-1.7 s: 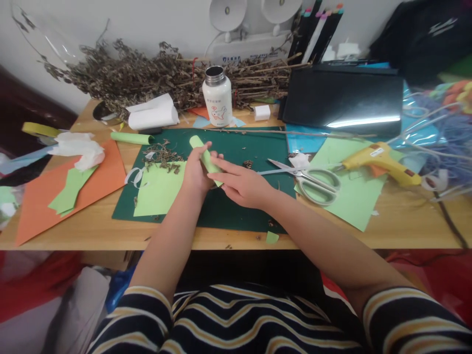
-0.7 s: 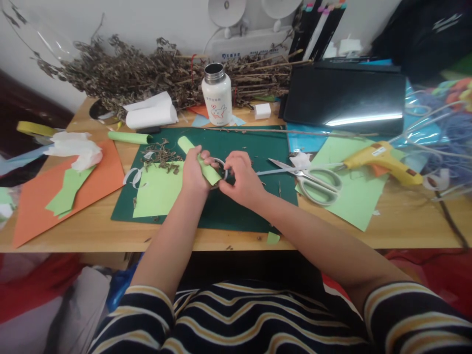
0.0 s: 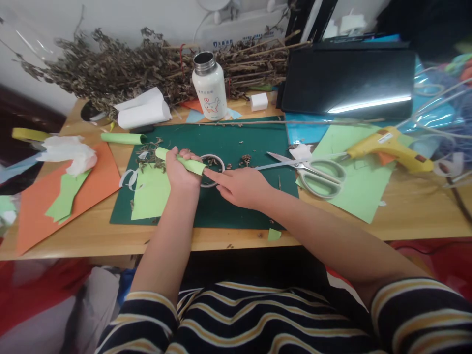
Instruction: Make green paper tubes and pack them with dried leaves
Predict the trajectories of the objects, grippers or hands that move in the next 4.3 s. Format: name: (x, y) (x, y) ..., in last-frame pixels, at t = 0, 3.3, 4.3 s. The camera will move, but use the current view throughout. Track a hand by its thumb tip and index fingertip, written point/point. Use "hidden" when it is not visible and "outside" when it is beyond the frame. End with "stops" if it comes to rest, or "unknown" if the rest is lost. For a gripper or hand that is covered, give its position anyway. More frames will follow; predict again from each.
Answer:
green paper tube: (181, 161) (216, 244) (229, 217)
right hand: (219, 186)/(202, 171) (226, 274)/(230, 255) (291, 144)/(288, 148)

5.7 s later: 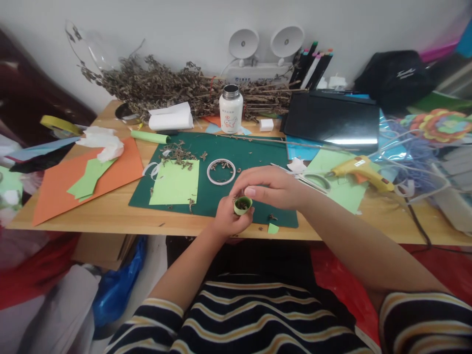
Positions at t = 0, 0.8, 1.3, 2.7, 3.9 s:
white tape roll: (221, 171) (221, 171) (222, 171) (246, 189) (246, 189)
dried leaf sprig with thin stem: (226, 165) (226, 165) hidden (244, 145) (252, 157)
right hand: (241, 193)/(233, 200) (269, 170)/(257, 184) (229, 165)/(224, 164) (252, 143)/(252, 144) (257, 153)/(255, 154)

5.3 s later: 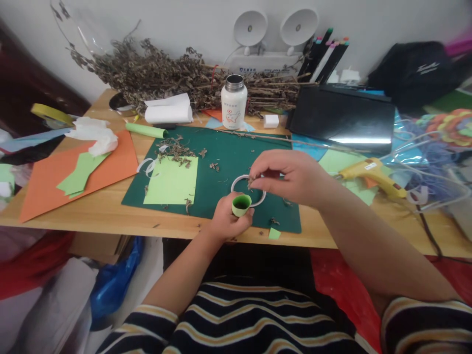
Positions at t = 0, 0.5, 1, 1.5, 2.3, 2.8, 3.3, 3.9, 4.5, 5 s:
green paper tube: (241, 206) (240, 208) (241, 208) (254, 206) (257, 198) (240, 207) (240, 205) (241, 206) (235, 208) (238, 204)
dried leaf sprig with thin stem: (251, 183) (240, 204) hidden hidden hidden hidden hidden hidden hidden hidden
small dried leaf piece: (188, 205) (188, 205) (188, 205) (188, 205) (211, 204) (241, 204) (240, 201) hidden hidden hidden
left hand: (249, 211)/(244, 209) (249, 212)/(244, 212) (248, 213)/(244, 213) (257, 218)/(254, 210) (190, 206)/(189, 209) (237, 205)/(240, 205) (234, 204)/(240, 204) (242, 202)/(243, 207) (232, 198)/(251, 197) (234, 194)/(240, 172)
right hand: (251, 181)/(252, 184) (245, 206)/(244, 211) (250, 211)/(245, 217) (241, 216)/(234, 196) (247, 210)/(243, 200) (231, 224)/(231, 215) (228, 221)/(230, 212) (228, 218)/(229, 211) (225, 222)/(222, 211) (226, 218)/(225, 209)

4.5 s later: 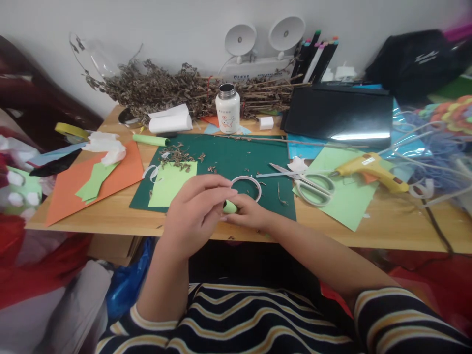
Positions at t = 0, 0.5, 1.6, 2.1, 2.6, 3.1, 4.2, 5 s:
green paper tube: (229, 207) (232, 203) (230, 206) (227, 205) (226, 199) (233, 200) (233, 193) (232, 188)
small clump of dried leaves: (212, 169) (212, 169) (217, 169) (215, 175) (204, 176) (229, 191) (225, 184) (227, 179)
left hand: (220, 197)/(235, 196) (223, 194)/(223, 173) (217, 168)/(215, 167) (212, 178)/(216, 179) (203, 176)/(204, 174) (224, 191)/(234, 191) (219, 184)/(230, 183) (209, 165)/(219, 164)
right hand: (219, 220)/(218, 211) (220, 217)/(220, 209) (222, 218)/(221, 211) (222, 217)/(220, 210) (221, 215)/(223, 208) (222, 214)/(222, 205) (223, 207)/(223, 199) (225, 198)/(227, 195)

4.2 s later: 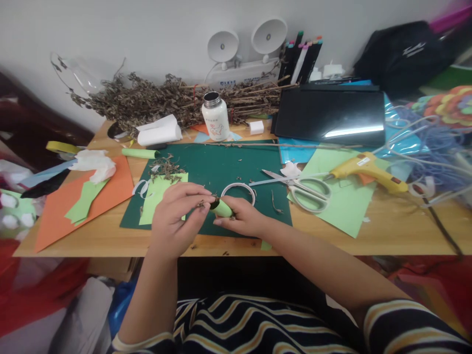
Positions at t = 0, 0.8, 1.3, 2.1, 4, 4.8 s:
green paper tube: (222, 207) (221, 202) (224, 200) (228, 199) hidden (225, 204)
small clump of dried leaves: (211, 202) (215, 191) (213, 191) hidden hidden hidden
left hand: (204, 203)/(215, 201) (187, 188)/(199, 184) (199, 193)/(212, 199) (208, 199)/(220, 199) (231, 213)/(236, 219) (222, 213)/(222, 215)
right hand: (212, 224)/(213, 214) (213, 215)/(216, 210) (215, 212)/(216, 207) (216, 212)/(217, 205) (215, 216)/(212, 209) (217, 221)/(219, 212)

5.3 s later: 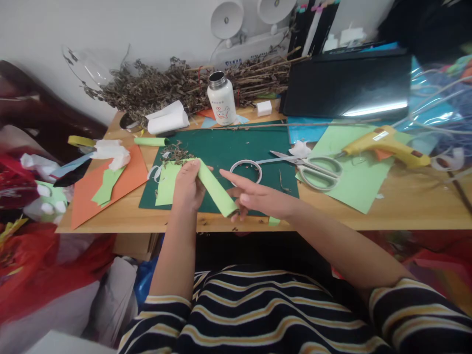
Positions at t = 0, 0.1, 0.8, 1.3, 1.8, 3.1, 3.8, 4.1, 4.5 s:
green paper tube: (216, 189) (212, 189) (203, 207) (202, 220) (188, 218) (245, 238) (225, 254) (229, 256) (216, 261)
left hand: (201, 159)/(201, 166) (196, 161)/(198, 168) (190, 180)/(184, 171) (189, 190)/(189, 184) (160, 195)/(162, 200) (253, 241)/(249, 232) (243, 257)/(246, 246) (240, 252)/(240, 254) (237, 267)/(228, 258)
right hand: (235, 199)/(216, 173) (242, 222)/(220, 177) (217, 249)/(203, 236) (216, 248)/(203, 237) (217, 234)/(219, 222) (264, 248)/(257, 241) (231, 277)/(216, 249) (239, 287)/(223, 260) (283, 225)/(265, 199)

